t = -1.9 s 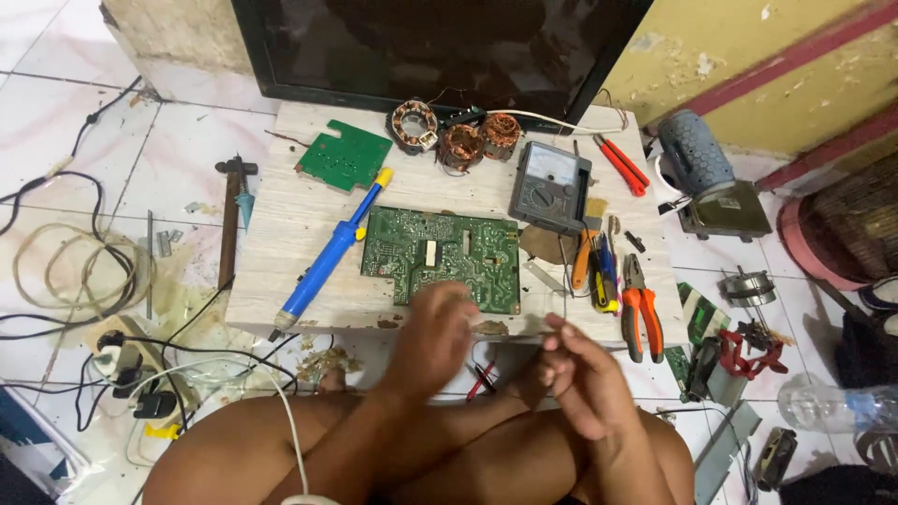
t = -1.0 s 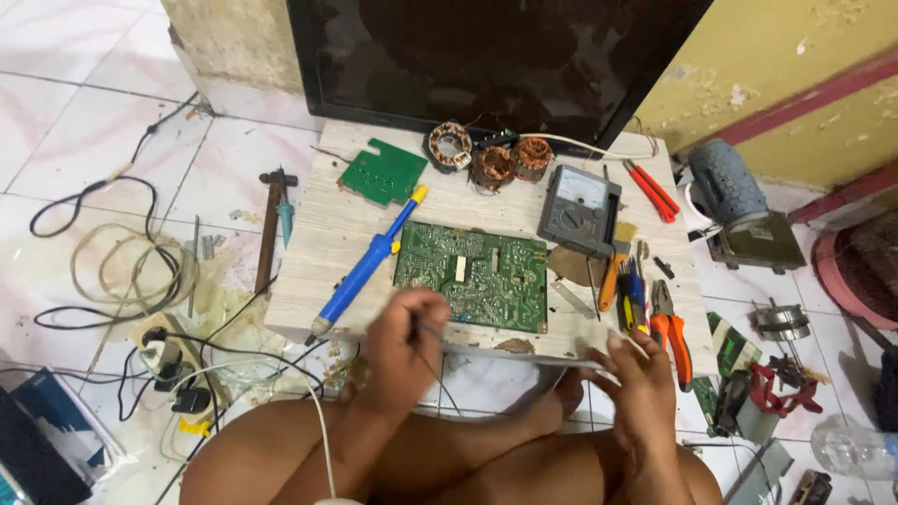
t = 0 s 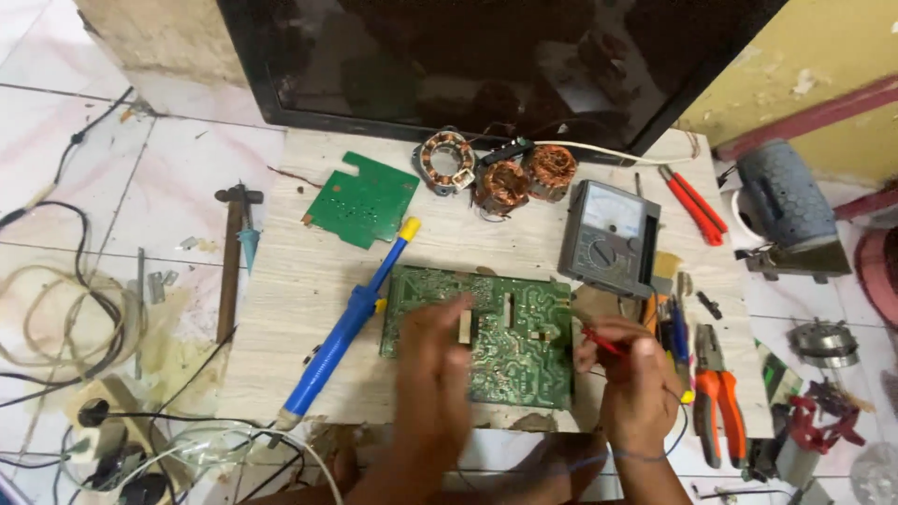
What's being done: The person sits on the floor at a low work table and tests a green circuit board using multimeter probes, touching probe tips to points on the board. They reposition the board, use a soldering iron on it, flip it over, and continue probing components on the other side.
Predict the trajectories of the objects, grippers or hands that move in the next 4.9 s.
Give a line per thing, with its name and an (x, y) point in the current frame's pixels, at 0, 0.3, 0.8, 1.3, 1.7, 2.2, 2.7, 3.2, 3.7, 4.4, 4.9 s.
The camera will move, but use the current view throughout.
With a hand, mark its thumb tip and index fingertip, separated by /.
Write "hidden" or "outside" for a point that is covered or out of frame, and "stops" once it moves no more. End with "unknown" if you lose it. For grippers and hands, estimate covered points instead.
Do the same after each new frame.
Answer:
large green circuit board: (480, 335) (488, 338) (475, 355) (471, 352) stops
red multimeter probe: (603, 342) (617, 345) (608, 357) (609, 366) (575, 362) (557, 362) (556, 368) stops
black multimeter probe: (417, 372) (418, 335) (444, 345) (467, 355) (470, 347) (475, 352) (474, 358) (475, 362) (479, 362) (476, 359) (482, 363)
left hand: (463, 352)/(471, 301) (439, 320)/(434, 285) (444, 335)/(446, 311) (494, 350)/(495, 324) (495, 341)/(488, 319) (499, 342)/(491, 333) (499, 348)/(492, 335) (502, 353)/(498, 339) (504, 354)/(497, 339) (495, 351)/(493, 337) (503, 358)/(500, 348)
right hand: (644, 346)/(604, 337) (681, 344)/(612, 320) (658, 346)/(593, 335) (594, 338)/(562, 349) (555, 344)/(545, 336) (529, 355)/(528, 351) (531, 356)/(526, 353) (531, 360)/(527, 357) (528, 358)/(524, 353) (534, 362)/(533, 355) (539, 361)/(537, 352)

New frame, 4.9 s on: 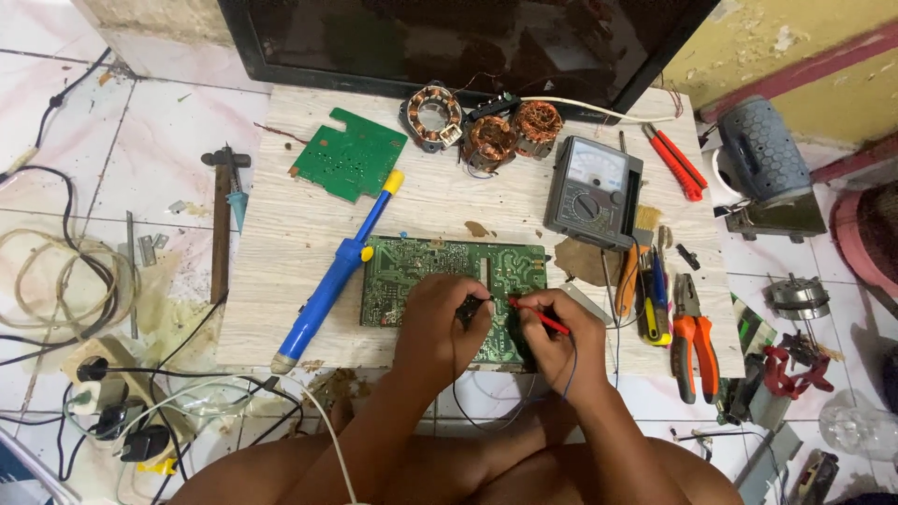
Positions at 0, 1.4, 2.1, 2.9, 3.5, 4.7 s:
red multimeter probe: (542, 317) (541, 309) (541, 310) (560, 323) (556, 314) (570, 339)
left hand: (491, 305)/(488, 297) (497, 309)/(497, 301) (496, 309)/(495, 302) (497, 310)/(496, 303) (497, 313)/(496, 304) (502, 319)/(493, 316)
right hand: (526, 312)/(524, 304) (522, 301)/(519, 300) (523, 302)/(521, 299) (536, 325)/(540, 318) (536, 317)/(536, 309) (559, 348)/(553, 336)

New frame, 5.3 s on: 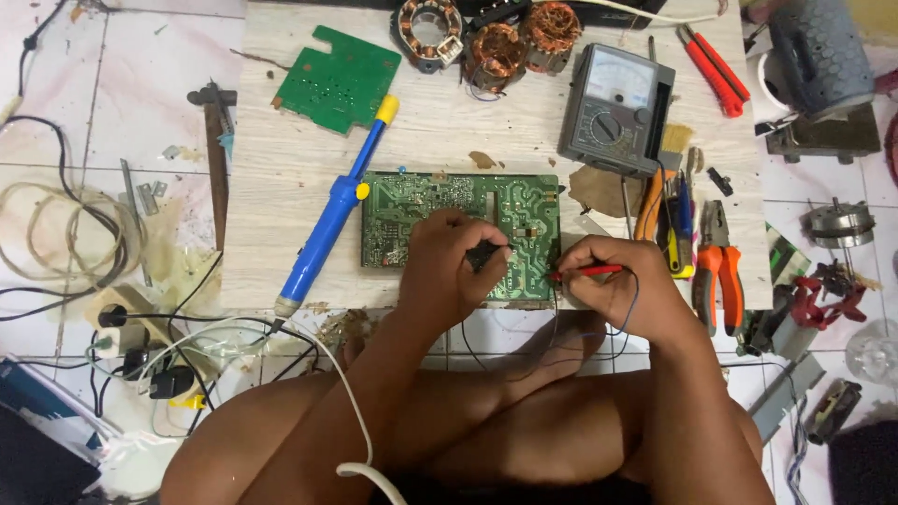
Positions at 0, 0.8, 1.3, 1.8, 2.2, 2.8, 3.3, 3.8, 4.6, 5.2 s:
red multimeter probe: (589, 271) (590, 272) (590, 272) (590, 272) (590, 271) (590, 271) (588, 271) (587, 272) (577, 253) (559, 245)
black multimeter probe: (481, 254) (483, 255) (483, 254) (485, 254) (484, 253) (484, 253) (485, 253) (482, 250) (486, 240) (472, 237)
left hand: (510, 254)/(501, 248) (512, 255)/(503, 248) (512, 253)/(503, 247) (512, 254)/(503, 247) (511, 253)/(504, 248) (512, 252)/(505, 246) (512, 255)/(505, 247) (507, 250)/(502, 241) (510, 241)/(505, 227) (497, 231)/(493, 217)
right hand: (577, 284)/(570, 275) (574, 284)/(571, 274) (573, 287)/(571, 278) (573, 287)/(570, 276) (572, 286)/(571, 278) (571, 287)/(570, 276) (571, 287)/(568, 275) (571, 287)/(567, 276) (557, 256)/(557, 250) (541, 245)/(541, 235)

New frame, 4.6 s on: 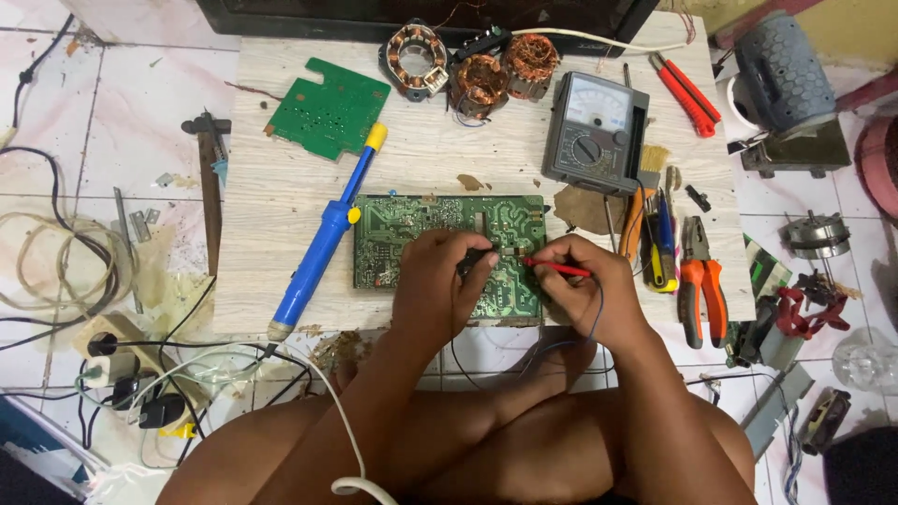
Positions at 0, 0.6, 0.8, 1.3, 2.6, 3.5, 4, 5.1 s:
red multimeter probe: (558, 268) (541, 260) (539, 259) (526, 271) (535, 278) stops
black multimeter probe: (471, 258) (458, 255) (454, 252) (441, 248) stops
left hand: (494, 258)/(489, 245) (481, 249)/(477, 236) (477, 244)/(473, 234) (461, 244)/(458, 236) (459, 246)/(458, 246) stops
right hand: (540, 271)/(539, 266) (524, 261)/(524, 252) (521, 259)/(523, 251) (506, 270)/(507, 261) (520, 277)/(520, 275) (517, 278)/(516, 274) stops

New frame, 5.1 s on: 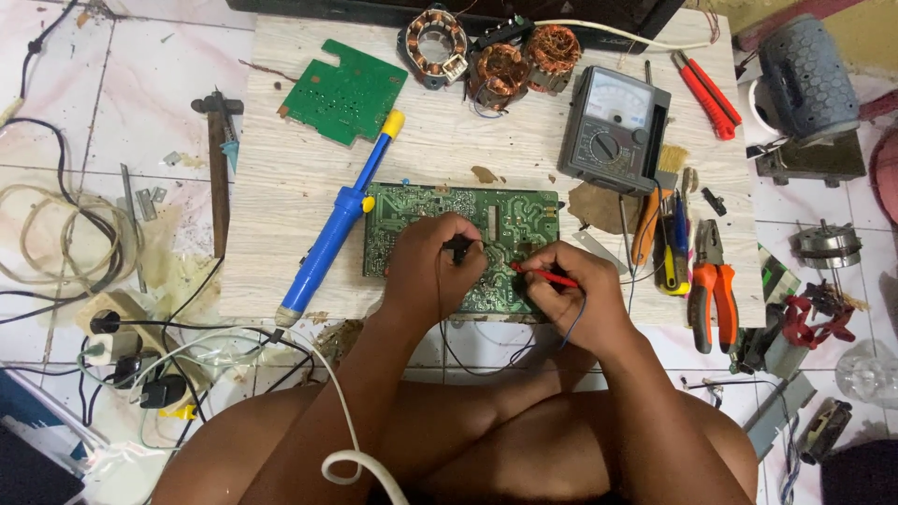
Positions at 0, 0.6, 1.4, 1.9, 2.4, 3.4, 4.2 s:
large green circuit board: (462, 250) (462, 250) (462, 250) (462, 250) (462, 250) (467, 250) (490, 259)
red multimeter probe: (547, 276) (548, 276) (548, 274) (549, 273) (547, 273) (593, 240) (607, 237)
black multimeter probe: (459, 245) (459, 246) (459, 245) (461, 245) (460, 244) (425, 216) (435, 230)
left hand: (476, 242)/(477, 242) (477, 244)/(478, 241) (478, 244)/(478, 241) (479, 242)/(478, 241) (478, 240)/(477, 238) (450, 215)/(444, 207) (457, 225)/(455, 221)
right hand: (532, 279)/(530, 273) (533, 279)/(531, 274) (533, 276)/(530, 272) (533, 275)/(532, 272) (534, 277)/(530, 272) (575, 232)/(577, 223) (590, 229)/(593, 219)

